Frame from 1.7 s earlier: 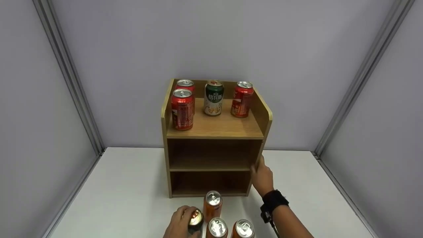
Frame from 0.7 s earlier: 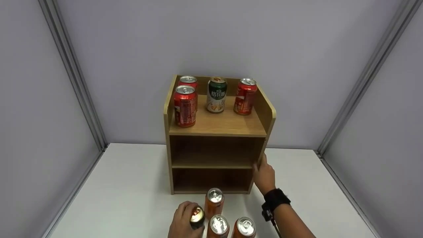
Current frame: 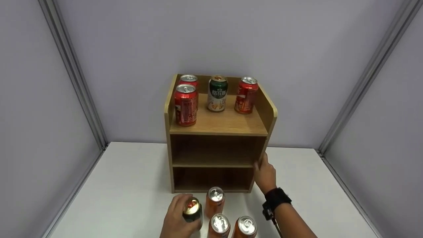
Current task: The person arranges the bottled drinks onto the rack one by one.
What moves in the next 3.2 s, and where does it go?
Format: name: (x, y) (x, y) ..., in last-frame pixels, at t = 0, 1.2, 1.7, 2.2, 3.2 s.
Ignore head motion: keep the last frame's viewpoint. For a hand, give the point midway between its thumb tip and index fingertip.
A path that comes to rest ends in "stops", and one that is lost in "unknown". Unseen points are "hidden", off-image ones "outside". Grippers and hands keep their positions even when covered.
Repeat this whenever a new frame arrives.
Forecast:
green and gold drink can: (192, 212) (197, 186) (198, 176) (207, 160) (224, 114)
left hand: (198, 205) (203, 182) (204, 171) (212, 152) (231, 105)

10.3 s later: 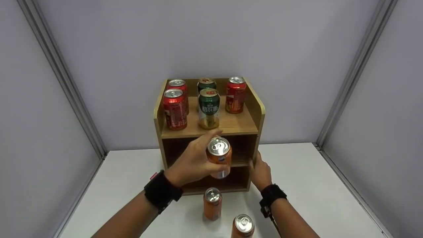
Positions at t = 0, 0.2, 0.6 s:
orange soda can: (219, 157) (224, 146) (235, 122)
left hand: (226, 148) (229, 138) (242, 115)

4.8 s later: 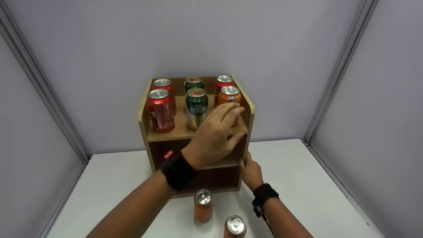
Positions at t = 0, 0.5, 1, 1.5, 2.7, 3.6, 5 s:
orange soda can: (235, 228) (235, 228) (235, 228) (235, 228) (235, 228) (233, 233) (228, 197)
left hand: (244, 121) (227, 166) (204, 186) (156, 166) (159, 161) (160, 167) (160, 165)
right hand: (241, 153) (241, 153) (241, 155) (240, 155) (253, 151) (235, 224) (230, 191)

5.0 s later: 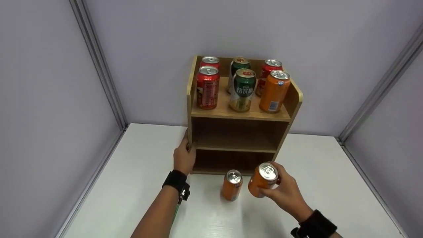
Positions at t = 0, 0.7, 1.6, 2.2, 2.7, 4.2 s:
orange soda can: (263, 180) (239, 147) (213, 133) stops
right hand: (263, 175) (238, 141) (210, 129) (208, 128) (209, 130) (240, 167)

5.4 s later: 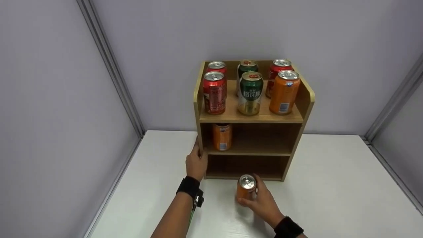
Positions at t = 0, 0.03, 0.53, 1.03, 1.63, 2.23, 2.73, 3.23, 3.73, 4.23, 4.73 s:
orange soda can: (246, 189) (246, 189) (246, 189) (248, 191) (250, 188) (256, 177) (261, 159) (264, 144) (264, 138) stops
right hand: (247, 184) (246, 184) (245, 184) (247, 186) (251, 183) (256, 171) (260, 152) (264, 135) (265, 127) stops

